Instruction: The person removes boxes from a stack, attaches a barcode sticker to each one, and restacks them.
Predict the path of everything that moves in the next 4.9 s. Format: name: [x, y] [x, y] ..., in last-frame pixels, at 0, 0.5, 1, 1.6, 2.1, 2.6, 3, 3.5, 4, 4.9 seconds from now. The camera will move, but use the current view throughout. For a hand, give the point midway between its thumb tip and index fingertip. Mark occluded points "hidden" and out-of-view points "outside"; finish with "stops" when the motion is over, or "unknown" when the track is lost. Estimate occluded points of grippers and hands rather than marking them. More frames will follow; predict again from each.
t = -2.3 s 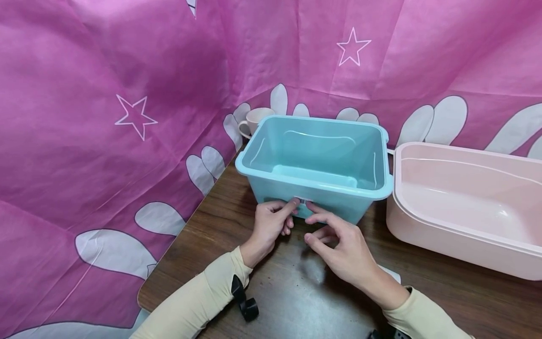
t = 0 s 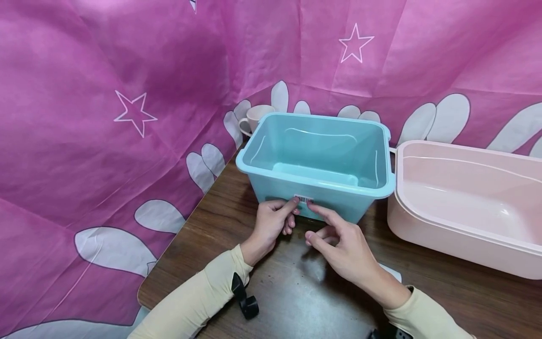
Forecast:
white barcode sticker: hidden hidden hidden [387, 289] [387, 289] [387, 289] [387, 293] [384, 289] [377, 276] [380, 263]
white sticker backing paper: [394, 274] [394, 274] [394, 274] [394, 274] [394, 274] [394, 274] [398, 286] [396, 287] [387, 276] [389, 263]
left hand: [304, 208] [305, 208] [309, 214] [328, 228] [376, 258] [382, 259] stops
right hand: [313, 222] [314, 221] [319, 226] [368, 246] [396, 260] [398, 270] [395, 278] [394, 277] [393, 271] [394, 265]

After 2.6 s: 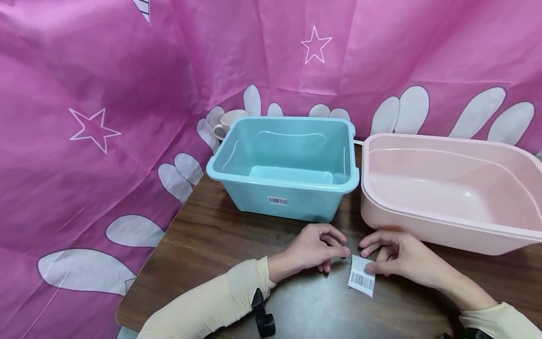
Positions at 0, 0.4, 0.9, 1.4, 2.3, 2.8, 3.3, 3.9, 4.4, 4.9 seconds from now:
white barcode sticker: [362, 281] [361, 283] [358, 280] [352, 268] [353, 256] [352, 253] stops
white sticker backing paper: [362, 276] [361, 277] [359, 277] [351, 268] [351, 255] stops

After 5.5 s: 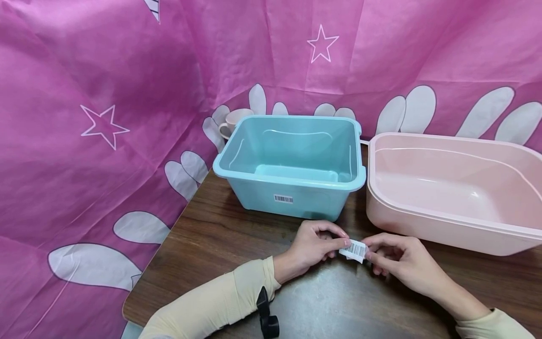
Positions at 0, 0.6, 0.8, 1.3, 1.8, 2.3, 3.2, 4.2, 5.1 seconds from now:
white barcode sticker: [354, 249] [353, 246] [352, 245] [351, 243] [352, 242] [352, 242] [352, 242] [354, 240] [396, 243]
white sticker backing paper: [355, 252] [354, 260] [354, 261] [354, 268] [359, 281] [358, 270] [354, 268] [395, 290] [395, 290]
left hand: [356, 243] [355, 241] [355, 241] [354, 239] [354, 239] [354, 239] [354, 239] [355, 238] [395, 244]
right hand: [372, 255] [371, 266] [370, 270] [372, 280] [376, 288] [369, 277] [371, 276] [379, 244] [415, 248]

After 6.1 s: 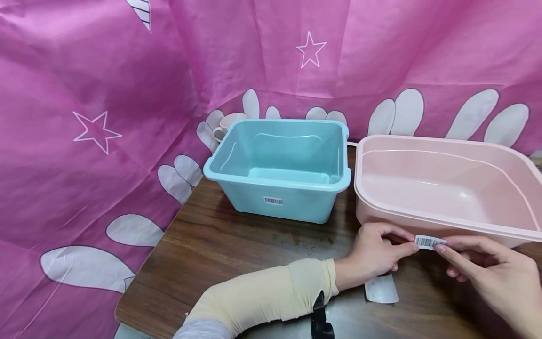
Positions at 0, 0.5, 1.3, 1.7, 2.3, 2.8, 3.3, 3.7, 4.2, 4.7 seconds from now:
white barcode sticker: [430, 243] [430, 236] [430, 231] stops
right hand: [454, 250] [455, 245] [451, 239] [452, 239] [454, 240] [454, 239] [456, 237] stops

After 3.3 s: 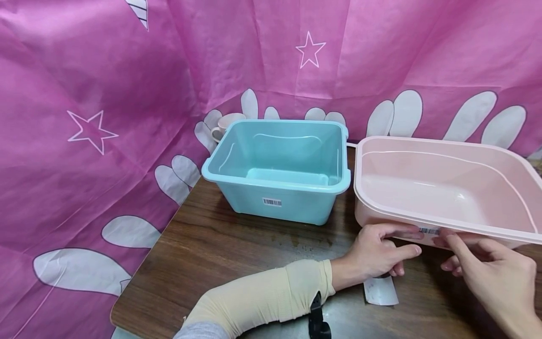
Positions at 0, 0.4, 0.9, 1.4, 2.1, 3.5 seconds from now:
left hand: [432, 243] [430, 244] [430, 243] [429, 242] [431, 243] [415, 236]

